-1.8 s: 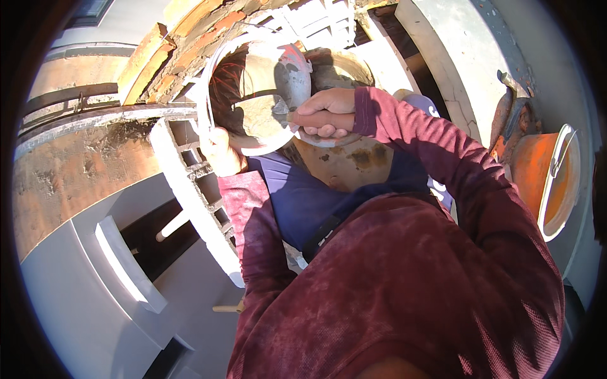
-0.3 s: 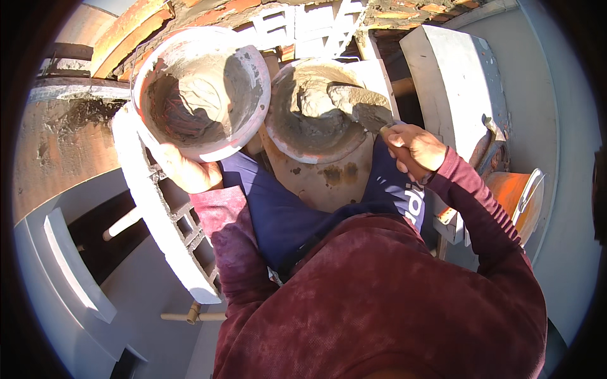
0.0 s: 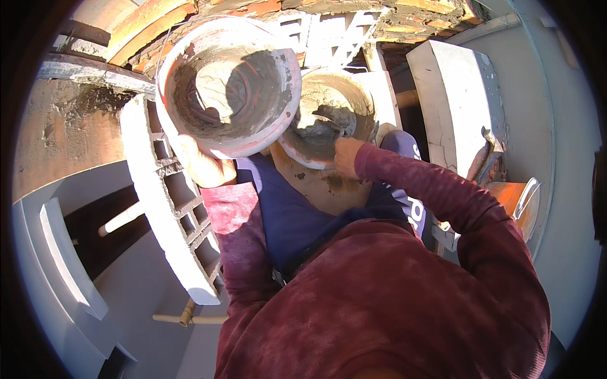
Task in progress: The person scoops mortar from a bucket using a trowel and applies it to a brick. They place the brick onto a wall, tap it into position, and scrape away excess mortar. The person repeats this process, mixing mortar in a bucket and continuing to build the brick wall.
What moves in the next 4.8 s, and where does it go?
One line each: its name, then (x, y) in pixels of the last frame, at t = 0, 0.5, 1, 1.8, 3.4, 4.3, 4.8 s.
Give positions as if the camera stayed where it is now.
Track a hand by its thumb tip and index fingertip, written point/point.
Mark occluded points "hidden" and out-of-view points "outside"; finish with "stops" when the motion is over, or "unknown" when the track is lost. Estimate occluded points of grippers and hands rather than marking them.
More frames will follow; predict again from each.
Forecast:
white-rimmed, mostly empty bucket: (229, 87) (231, 83) (233, 113) (480, 230) outside hidden hidden
wooden-handled trowel: (327, 132) (335, 136) (341, 119) hidden hidden (348, 142) (348, 142)
left hand: (179, 135)/(177, 120) (174, 143)/(177, 116) (169, 190)/(182, 159) unknown
right hand: (336, 156)/(339, 158) (357, 161)/(359, 159) (347, 149)/(348, 137) (534, 355)/(514, 358) (405, 375)/(400, 375) (438, 291)/(434, 281) (407, 184)/(394, 153)

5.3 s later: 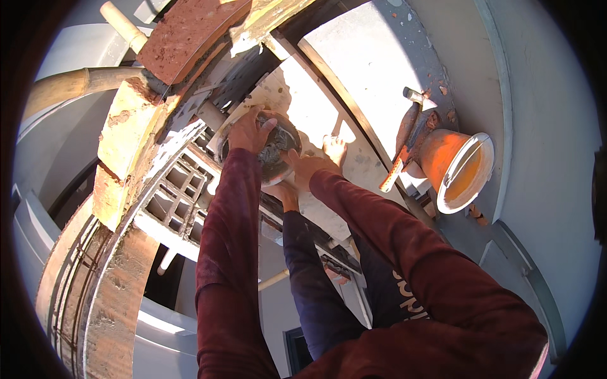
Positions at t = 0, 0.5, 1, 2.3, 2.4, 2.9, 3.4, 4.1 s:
bucket of wet mortar: (266, 147) (323, 157) (434, 90) (399, 83) (403, 84) (402, 93) (418, 73) (395, 82)
wooden-handled trowel: (280, 153) (321, 178) (415, 99) (437, 105) (441, 104) (403, 123) (434, 110) (422, 106)
left hand: (273, 127)/(255, 115) (360, 178)/(340, 188) (443, 73)/(441, 83) (356, 97)/(350, 93) (360, 95)/(353, 90) (349, 89)/(351, 78) (372, 69)/(367, 68) (346, 87)/(343, 74)
right hand: (298, 175)/(288, 157) (346, 213)/(340, 183) (437, 143)/(438, 122) (468, 162)/(469, 152) (467, 146)/(468, 136) (418, 159)/(419, 147) (476, 143)/(451, 139) (443, 153)/(443, 148)

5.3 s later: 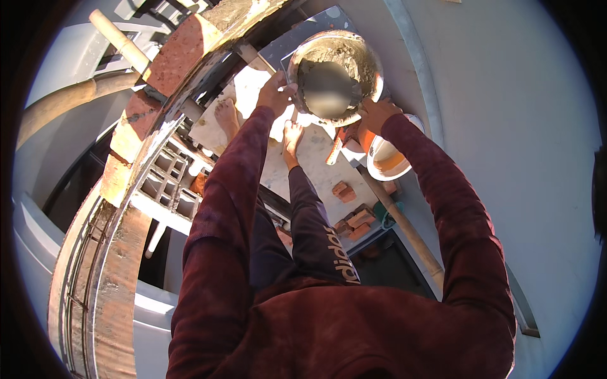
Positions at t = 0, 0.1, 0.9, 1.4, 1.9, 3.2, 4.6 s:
wooden-handled trowel: (349, 99) (354, 89) (329, 106) (345, 96) (364, 77) (305, 100) (338, 59)
left hand: (295, 86)/(293, 78) (293, 86)/(292, 78) (294, 90)/(293, 84) (277, 204)/(264, 185) (265, 194)/(253, 184) (256, 193)/(245, 184) (278, 63)/(282, 67)
right hand: (364, 113)/(371, 108) (370, 105)/(378, 100) (343, 123)/(339, 121) (364, 121)/(360, 125) (385, 117)/(384, 106) (306, 147)/(310, 140) (357, 95)/(358, 82)

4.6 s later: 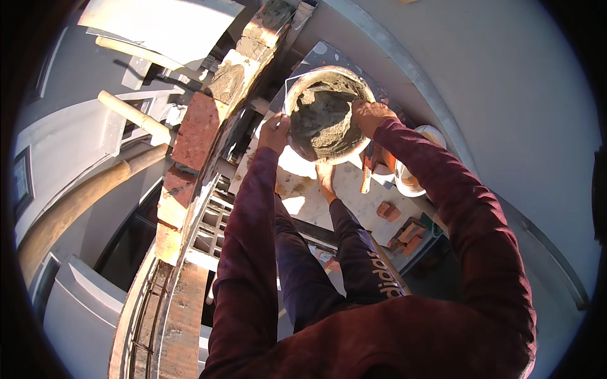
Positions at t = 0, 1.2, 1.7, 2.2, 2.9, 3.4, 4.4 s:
bucket of wet mortar: (329, 115) (330, 122) (330, 122) (330, 122) (330, 122) (330, 122) (343, 129)
wooden-handled trowel: (340, 95) (336, 154) (315, 162) (246, 61) (243, 75) (222, 87) (343, 149)
left hand: (286, 116)/(292, 118) (299, 250)/(284, 231) (300, 237)/(287, 229) (301, 240)/(291, 233) (301, 237)/(292, 230) (303, 236)/(293, 229) (307, 139)/(308, 130)
right hand: (367, 124)/(364, 111) (342, 194)/(342, 184) (323, 201)/(324, 195) (249, 88)/(238, 92) (260, 91)/(258, 106) (242, 96)/(236, 111) (357, 169)/(359, 164)

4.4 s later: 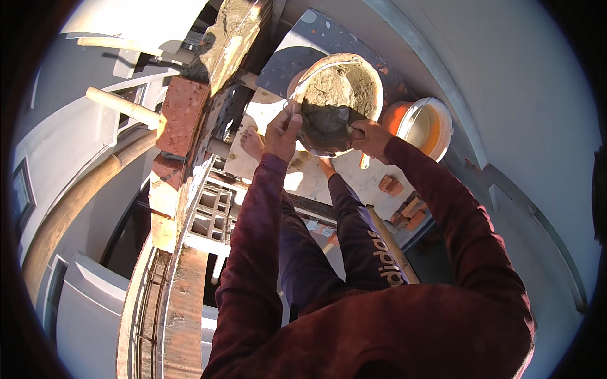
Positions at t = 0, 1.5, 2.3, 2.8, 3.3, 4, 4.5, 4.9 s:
bucket of wet mortar: (336, 102) (325, 101) (325, 101) (325, 101) (322, 104) (339, 110) (317, 106) (313, 103)
wooden-handled trowel: (339, 123) (228, 21) outside (290, 27) (335, 97) (334, 128) (331, 123) (218, 110)
left hand: (297, 115)/(298, 105) (294, 219)/(285, 210) (297, 217)/(292, 211) (298, 206)/(290, 200) (291, 130)/(285, 125) (308, 142)/(305, 138) (280, 147)/(275, 137) (299, 227)/(284, 212)
right hand: (354, 145)/(357, 139) (238, 35)/(230, 50) outside (350, 60)/(333, 36) (366, 118)/(370, 112) (355, 145)/(365, 142) (348, 166)/(345, 159) (258, 160)/(248, 154)

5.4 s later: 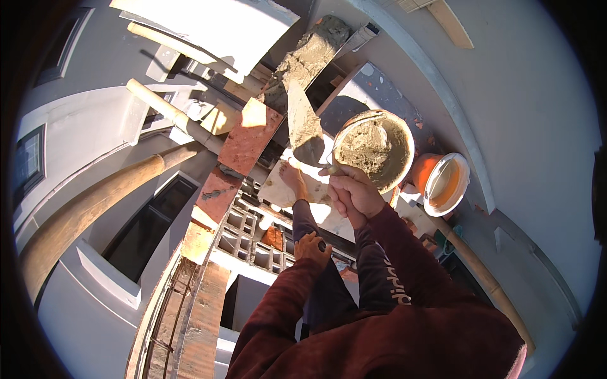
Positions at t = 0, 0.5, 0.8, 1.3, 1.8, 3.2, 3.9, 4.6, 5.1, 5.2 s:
bucket of wet mortar: (373, 152) (373, 152) (373, 152) (377, 154) (396, 154) (372, 150) stops
wooden-handled trowel: (307, 138) (295, 117) (340, 141) (384, 160) (389, 180) (335, 74) (380, 170) hidden hidden hidden
left hand: (331, 247)/(320, 239) (334, 244)/(325, 237) (333, 240)/(323, 233) (349, 173)/(341, 166) (368, 182)/(360, 172) (320, 252)/(311, 241) (322, 267)/(318, 244) (445, 241)/(448, 226) (501, 320)/(525, 301) (501, 312)/(525, 294)
right hand: (333, 174)/(321, 177) (306, 135)/(313, 144) (375, 178)/(379, 176) (405, 185)/(408, 182) (398, 204)/(403, 205) (351, 103)/(340, 107) (378, 195)/(379, 188) (388, 283)/(383, 285) (418, 260)/(416, 259) (419, 259)/(417, 258)

